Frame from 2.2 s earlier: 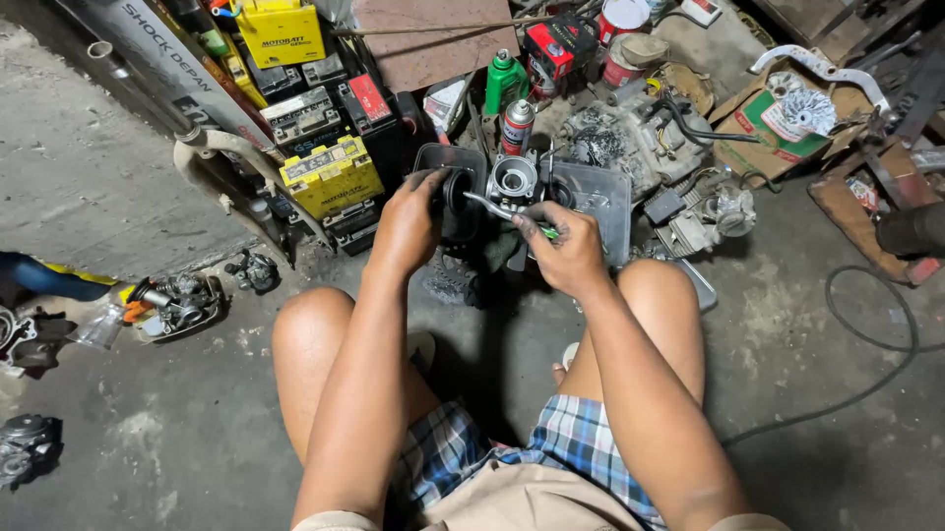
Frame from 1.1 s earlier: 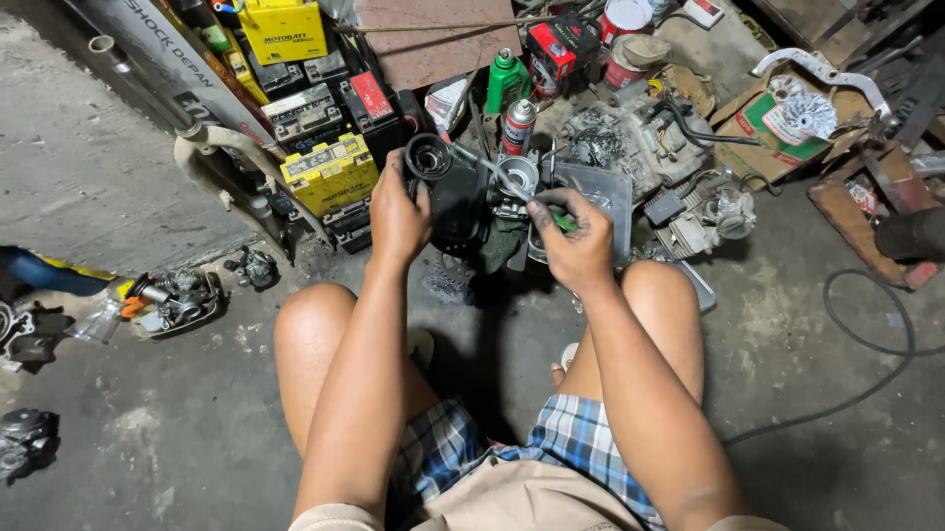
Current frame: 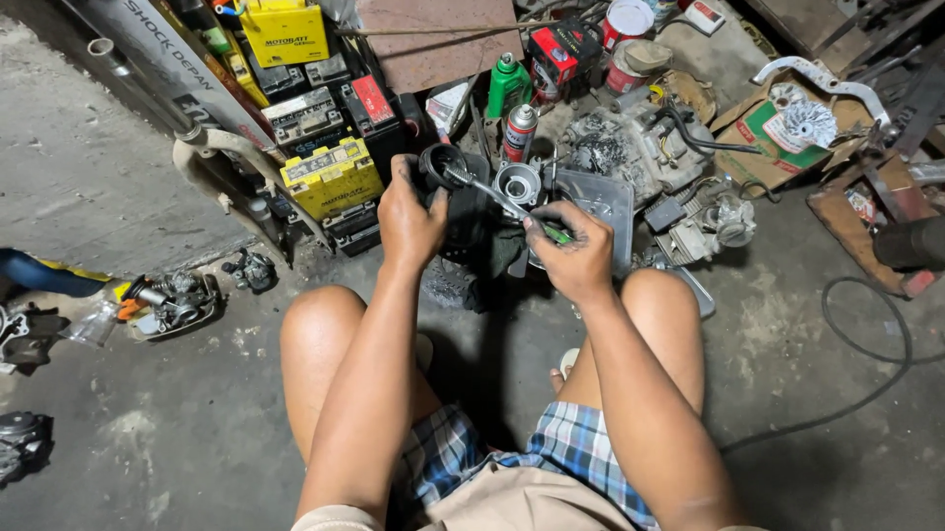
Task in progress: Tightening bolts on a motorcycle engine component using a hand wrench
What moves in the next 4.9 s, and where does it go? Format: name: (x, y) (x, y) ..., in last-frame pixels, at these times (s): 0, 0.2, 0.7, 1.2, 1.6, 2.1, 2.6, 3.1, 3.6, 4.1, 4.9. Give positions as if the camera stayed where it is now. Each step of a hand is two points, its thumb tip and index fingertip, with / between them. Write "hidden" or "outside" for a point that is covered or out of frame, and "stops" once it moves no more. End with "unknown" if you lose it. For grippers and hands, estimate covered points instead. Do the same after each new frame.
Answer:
black carburetor slide with rubber diaphragm: (439, 168) (445, 172) (431, 166) (427, 164) (416, 158) (437, 164) (462, 165) (460, 167) (462, 170) (467, 173) (478, 159)
green-handled toothbrush: (508, 204) (507, 206) (503, 203) (507, 194) (477, 234) (475, 230) stops
silver carburetor body: (517, 189) (517, 189) (517, 189) (517, 189) (517, 189) (517, 189) (517, 189) (514, 187) (509, 183) (511, 185) (549, 168)
left hand: (442, 191)/(420, 166) (446, 195)/(425, 168) (430, 191)/(411, 160) (434, 190)/(415, 163) (421, 165)/(412, 162) (450, 177)/(437, 177) (464, 177)/(451, 178) (458, 179)/(445, 178) (458, 182)/(449, 183) (463, 186)/(454, 185) (475, 174)/(470, 173)
right hand: (525, 219)/(530, 215) (521, 222)/(525, 215) (523, 222)/(524, 218) (525, 218)/(526, 209) (492, 257)/(473, 240) (470, 275)/(472, 239) (484, 247)/(485, 228) (494, 209)/(536, 155) (491, 199)/(517, 158) (494, 197)/(521, 165) (533, 176)/(563, 149)

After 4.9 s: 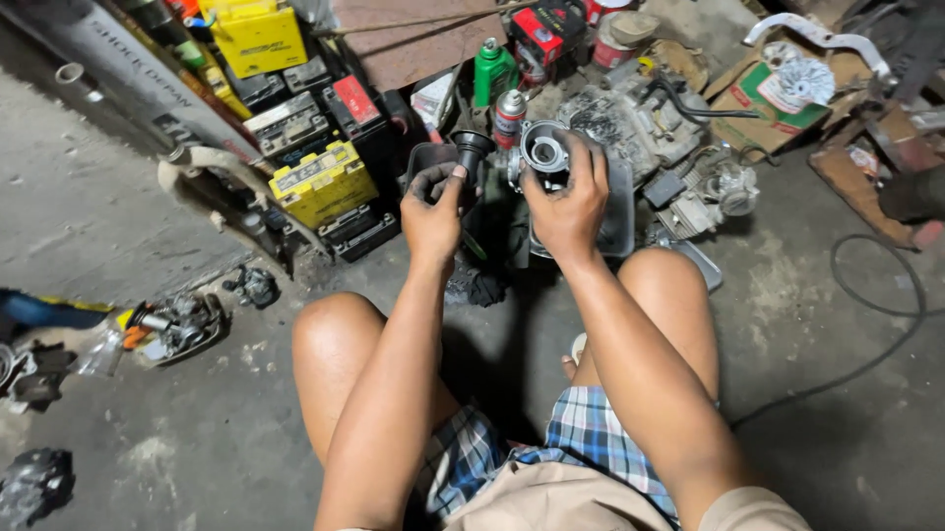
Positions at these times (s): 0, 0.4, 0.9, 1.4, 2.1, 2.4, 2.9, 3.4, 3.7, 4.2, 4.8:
black carburetor slide with rubber diaphragm: (470, 152) (553, 144) (552, 152) (554, 157) (549, 165) (538, 163) (486, 159) (469, 158) (457, 165) (478, 171) (478, 181)
silver carburetor body: (543, 155) (619, 150) (605, 169) (599, 177) (598, 179) (598, 178) (604, 185) stops
dark green rag: (511, 233) (511, 233) (511, 233) (511, 233) (511, 233) (511, 233) (511, 233) (511, 233) (525, 196) (584, 160) (561, 190)
left hand: (468, 167)/(463, 167) (545, 158)/(536, 158) (546, 168)/(538, 168) (546, 173)/(537, 169) (539, 181)/(528, 173) (531, 177)/(516, 169) (493, 175)/(477, 167) (479, 176)/(457, 169) (469, 184)/(448, 172) (474, 192)/(462, 165) (480, 200)/(468, 171)
right hand: (528, 164)/(557, 133) (602, 163)/(630, 129) (588, 180)/(613, 149) (581, 192)/(609, 163) (574, 190)/(606, 159) (575, 189)/(609, 160) (554, 184)/(562, 174) (509, 231)/(505, 212) (512, 187)/(513, 176) (529, 154)/(539, 132) (499, 184)/(498, 159)

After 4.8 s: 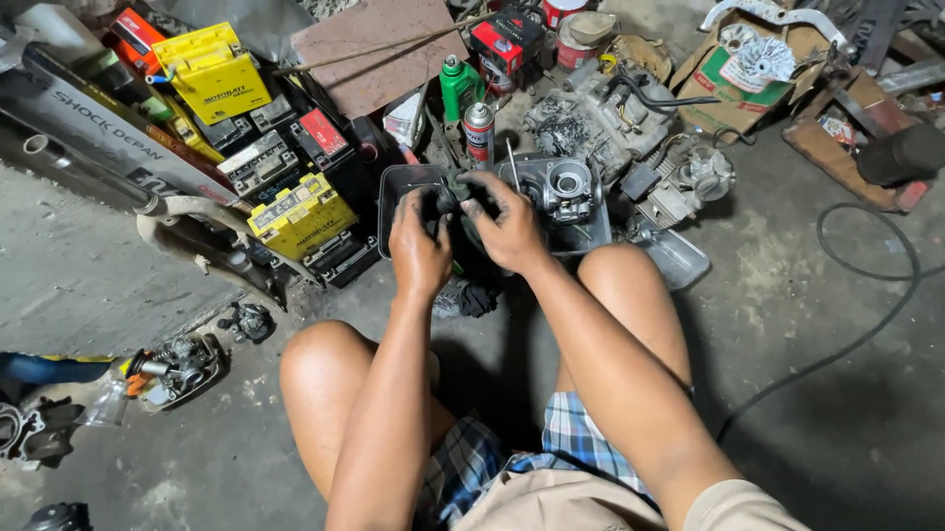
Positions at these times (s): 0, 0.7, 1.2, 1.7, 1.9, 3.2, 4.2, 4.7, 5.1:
dark green rag: (472, 214) (491, 224) (497, 229) (492, 233) stops
left hand: (450, 217)/(433, 191) (452, 212)/(433, 187) (456, 221)/(444, 187) (451, 225)/(445, 193) (450, 223)/(449, 199) (455, 205)/(433, 202) stops
right hand: (465, 200)/(460, 176) (489, 183)/(489, 169) (474, 203)/(475, 188) (460, 222)/(467, 202) (465, 230)/(475, 205) (466, 209)/(480, 184) (467, 205)/(481, 185) (473, 197)/(483, 183) (466, 205)/(481, 182)

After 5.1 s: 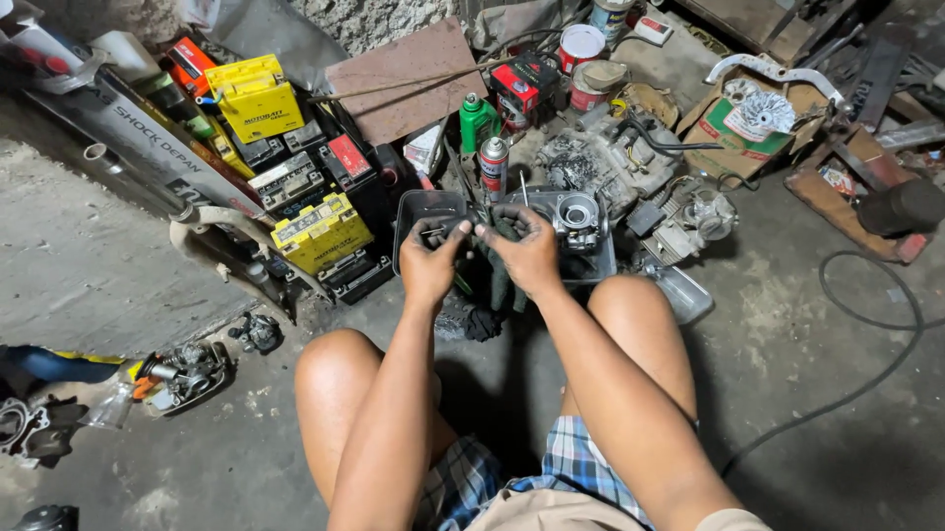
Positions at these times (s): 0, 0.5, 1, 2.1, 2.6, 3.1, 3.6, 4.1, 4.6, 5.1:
left hand: (471, 224)/(455, 224) (473, 225)/(457, 205) (471, 226)/(449, 207) (477, 222)/(454, 225) (472, 217)/(455, 226) (460, 218)/(449, 222) (471, 222)/(450, 224) (476, 229)/(460, 219) (476, 225)/(455, 210) (440, 218)/(427, 215)
right hand: (478, 230)/(494, 209) (482, 224)/(493, 211) (482, 225)/(492, 213) (483, 226)/(490, 215) (482, 229)/(490, 213) (477, 230)/(487, 212) (479, 227)/(490, 212) (490, 217)/(496, 209) (484, 222)/(493, 212) (496, 213)/(504, 202)

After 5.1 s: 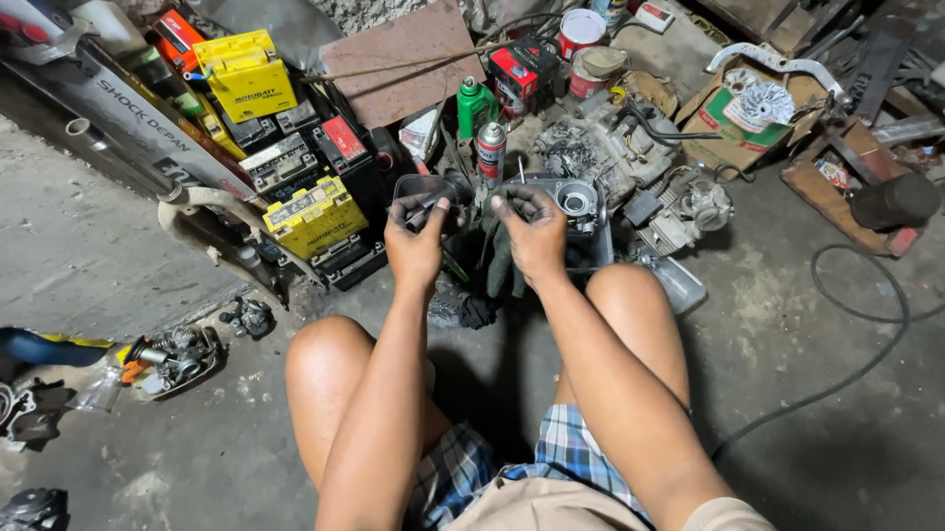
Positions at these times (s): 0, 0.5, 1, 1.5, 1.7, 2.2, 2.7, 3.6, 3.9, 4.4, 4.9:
black carburetor slide with rubber diaphragm: (447, 204) (472, 211) (468, 209) stops
left hand: (438, 202)/(425, 199) (485, 226)/(472, 209) (479, 219)/(459, 214) (462, 207)/(452, 213) (458, 208)/(452, 212) (475, 218)/(455, 207) (454, 204)/(459, 215) (454, 199)/(457, 214) (472, 216)/(455, 206) (453, 203)/(461, 219) (469, 212)/(453, 212)
right hand: (496, 198)/(504, 187) (493, 204)/(499, 196) (490, 205)/(494, 197) (493, 203)/(502, 195) (495, 204)/(500, 187) (491, 204)/(491, 194) stops

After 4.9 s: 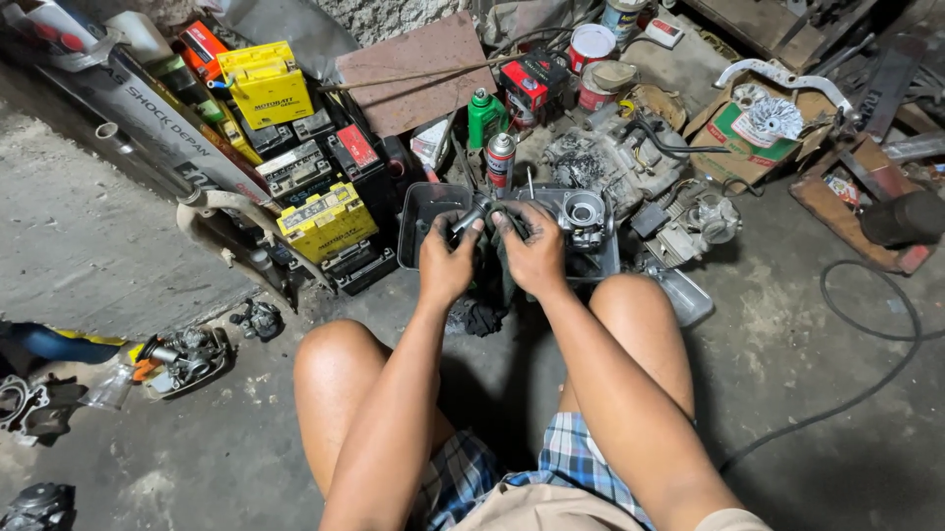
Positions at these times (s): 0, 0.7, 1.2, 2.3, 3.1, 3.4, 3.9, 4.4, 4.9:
left hand: (478, 221)/(463, 220) (480, 223)/(466, 216) (470, 213)/(470, 221) (474, 217)/(466, 221) (462, 211)/(463, 226) (483, 224)/(469, 217) (480, 217)/(471, 217) (463, 208)/(473, 227) (481, 222)/(471, 219)

